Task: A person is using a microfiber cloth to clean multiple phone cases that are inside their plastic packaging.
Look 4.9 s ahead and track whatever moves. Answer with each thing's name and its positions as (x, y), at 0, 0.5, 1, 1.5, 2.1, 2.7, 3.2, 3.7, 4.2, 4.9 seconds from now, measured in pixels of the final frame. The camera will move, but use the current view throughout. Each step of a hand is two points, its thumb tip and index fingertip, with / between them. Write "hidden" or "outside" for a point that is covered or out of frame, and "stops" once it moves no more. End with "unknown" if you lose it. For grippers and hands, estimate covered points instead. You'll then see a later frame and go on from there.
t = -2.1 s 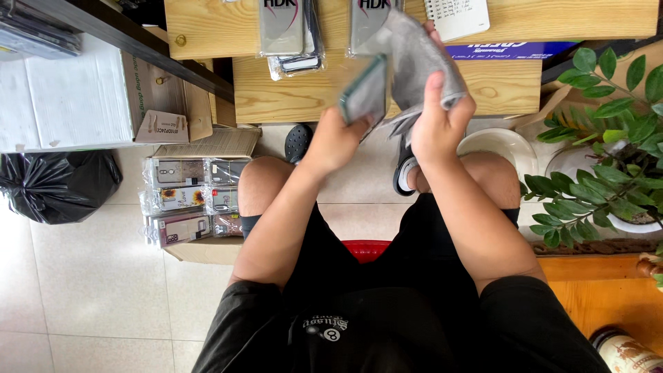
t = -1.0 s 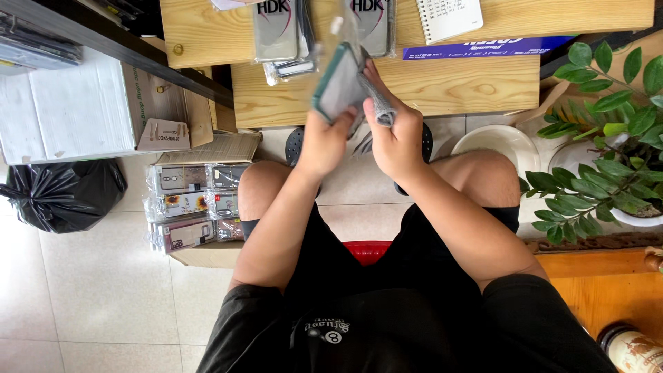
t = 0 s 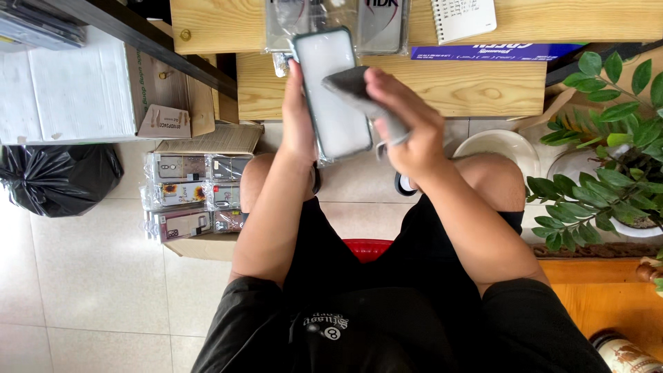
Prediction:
gray microfiber cloth: (365, 102) (339, 135) (336, 138) (373, 80) (332, 144) (401, 72) (381, 93) (410, 97) (409, 98) (426, 78)
green-edged phone case in plastic sleeve: (333, 93) (309, 88) (327, 88) (354, 112) (330, 89) (373, 135) (366, 124) (357, 114) (345, 101) (340, 116)
left hand: (292, 64)/(354, 64) (277, 62)/(320, 52) (297, 74)/(295, 30) (344, 96)/(350, 50) (285, 72)/(304, 38) (386, 120)/(379, 73) (366, 127)/(367, 130) (355, 92)/(330, 44) (335, 85)/(353, 70) (309, 95)/(329, 84)
right hand: (377, 110)/(373, 87) (334, 161)/(331, 129) (310, 189)/(298, 145) (351, 106)/(358, 64) (318, 184)/(296, 153) (398, 80)/(394, 44) (359, 107)/(348, 82) (420, 61)/(405, 59) (442, 58)/(390, 56) (466, 46)/(444, 43)

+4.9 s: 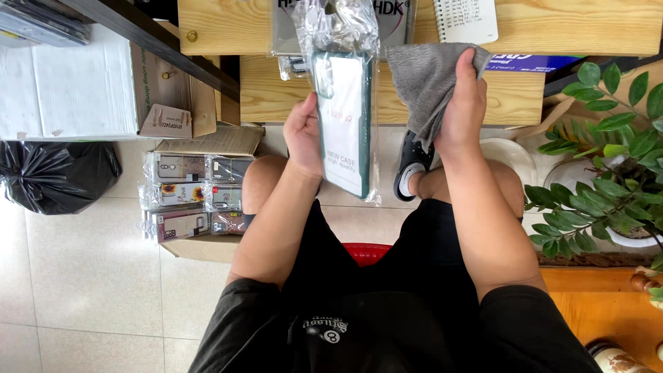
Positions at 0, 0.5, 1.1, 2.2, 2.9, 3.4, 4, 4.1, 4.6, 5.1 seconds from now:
gray microfiber cloth: (430, 85) (431, 83) (427, 84) (389, 65) (328, 134) (369, 123) (408, 118) (400, 134) (398, 137) (388, 74)
green-edged phone case in plastic sleeve: (344, 120) (353, 88) (346, 94) (373, 112) (284, 62) (312, 90) (341, 71) (350, 68) (377, 75) (388, 8)
left hand: (314, 98)/(335, 88) (337, 122)/(339, 127) (345, 84)/(340, 100) (355, 99)/(383, 88) (251, 58)/(281, 30) (287, 71)/(318, 74) (332, 93)/(337, 78) (335, 99)/(344, 86) (357, 94)/(326, 66) (335, 81)/(329, 75)
right hand: (470, 54)/(448, 51) (468, 56)/(461, 46) (459, 56)/(451, 42) (354, 111)/(357, 69) (341, 168)/(305, 154) (367, 128)/(367, 124) (416, 98)/(404, 93) (400, 109)/(389, 98) (389, 107)/(392, 119) (393, 35)/(394, 53)

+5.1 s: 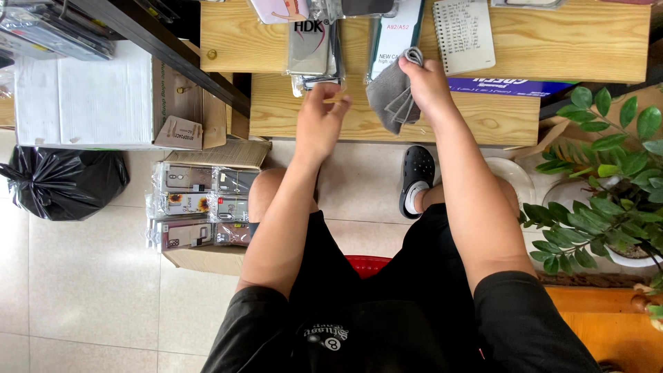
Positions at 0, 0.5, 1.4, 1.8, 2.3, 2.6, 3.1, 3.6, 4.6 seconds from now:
gray microfiber cloth: (395, 93) (402, 94) (398, 112) (399, 110) (414, 92) (400, 122) (390, 152) (402, 138) (396, 88)
clear HDK phone case in plastic sleeve: (309, 30) (309, 30) (314, 48) (319, 48) (315, 59) (327, 89) (339, 103) (352, 90) (375, 123)
left hand: (347, 98)/(340, 92) (302, 61)/(271, 63) (307, 71)/(306, 67) (319, 80)/(315, 83) (318, 60)/(323, 54) (346, 103)/(349, 102) (352, 126)/(355, 103) (358, 125)/(354, 85) (375, 125)/(381, 90)
right hand: (400, 59)/(401, 75) (406, 67)/(404, 76) (403, 87)/(414, 109) (404, 88)/(415, 108) (421, 64)/(433, 70) (405, 87)/(403, 75) (387, 123)/(386, 118) (403, 101)/(402, 105) (370, 128)/(371, 82)

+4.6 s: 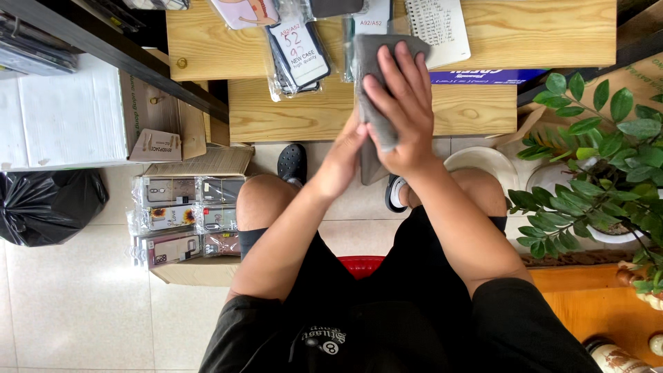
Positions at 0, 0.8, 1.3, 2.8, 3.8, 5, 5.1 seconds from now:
gray microfiber cloth: (387, 83) (334, 135) (356, 151) (330, 135) (390, 86) (367, 132) (362, 134)
clear HDK phone case in plastic sleeve: (373, 122) (317, 97) (291, 85) (316, 104) (358, 121) (315, 84) (314, 82)
left hand: (368, 122)/(371, 86) (286, 98)/(334, 76) (260, 83)/(259, 44) (290, 85)/(299, 55) (340, 117)/(347, 93) (322, 94)/(322, 85) (321, 97)/(324, 94)
right hand: (364, 126)/(362, 79) (315, 180)/(306, 143) (378, 137)/(368, 130) (315, 182)/(302, 150) (391, 112)/(383, 69) (374, 123)/(378, 95) (372, 124)/(377, 96)

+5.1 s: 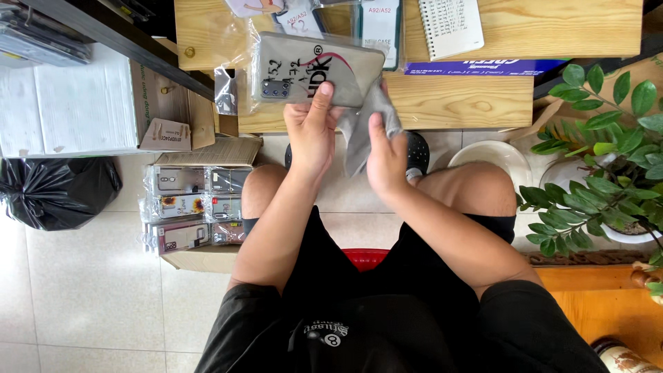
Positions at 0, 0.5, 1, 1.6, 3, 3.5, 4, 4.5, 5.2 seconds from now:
gray microfiber cloth: (367, 124) (355, 136) (344, 117) (352, 120) (357, 106) (328, 159) (326, 153) (372, 100) (372, 87)
clear HDK phone case in plastic sleeve: (319, 72) (320, 69) (331, 80) (336, 108) (342, 142) (336, 119) (333, 113) (346, 137) (360, 126)
left hand: (327, 86)/(329, 84) (335, 83)/(335, 78) (320, 99)/(323, 59) (328, 86)/(331, 51) (347, 95)/(361, 91) (341, 89)/(345, 98) (336, 85)/(343, 102) (345, 95)/(362, 68) (370, 134)/(369, 134)
right hand: (377, 114)/(383, 86) (359, 113)/(352, 115) (338, 150)/(330, 126) (348, 132)/(344, 107) (355, 137)/(343, 115) (359, 219)/(319, 177) (349, 216)/(313, 176) (365, 131)/(362, 102) (371, 120)/(367, 90)

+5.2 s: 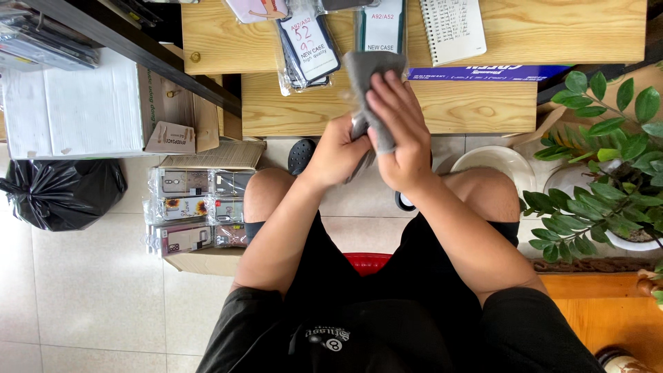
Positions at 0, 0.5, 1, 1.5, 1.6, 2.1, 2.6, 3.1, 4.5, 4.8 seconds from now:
gray microfiber cloth: (373, 91) (405, 92) (371, 115) (367, 122) (370, 120) (410, 114) (387, 120) (334, 146) (347, 128) (366, 102)
clear HDK phone case in plastic sleeve: (362, 130) (369, 116) hidden hidden hidden (373, 133) (349, 120) (318, 90) (302, 85) (341, 99)
left hand: (372, 138)/(370, 137) (375, 127)/(383, 96) (374, 137)/(377, 124) (377, 138)/(383, 128) (377, 139)/(384, 126) (373, 122)/(361, 85) (343, 93)/(348, 78) (286, 82)/(335, 58) (292, 84)/(291, 60) (332, 101)/(332, 75)
right hand: (372, 123)/(368, 94) (425, 83)/(412, 75) (345, 165)/(331, 131) (342, 171)/(327, 133) (342, 171)/(326, 134) (408, 84)/(399, 87) (406, 88)/(381, 76) (324, 192)/(302, 162) (345, 152)/(344, 121) (350, 135)/(357, 98)

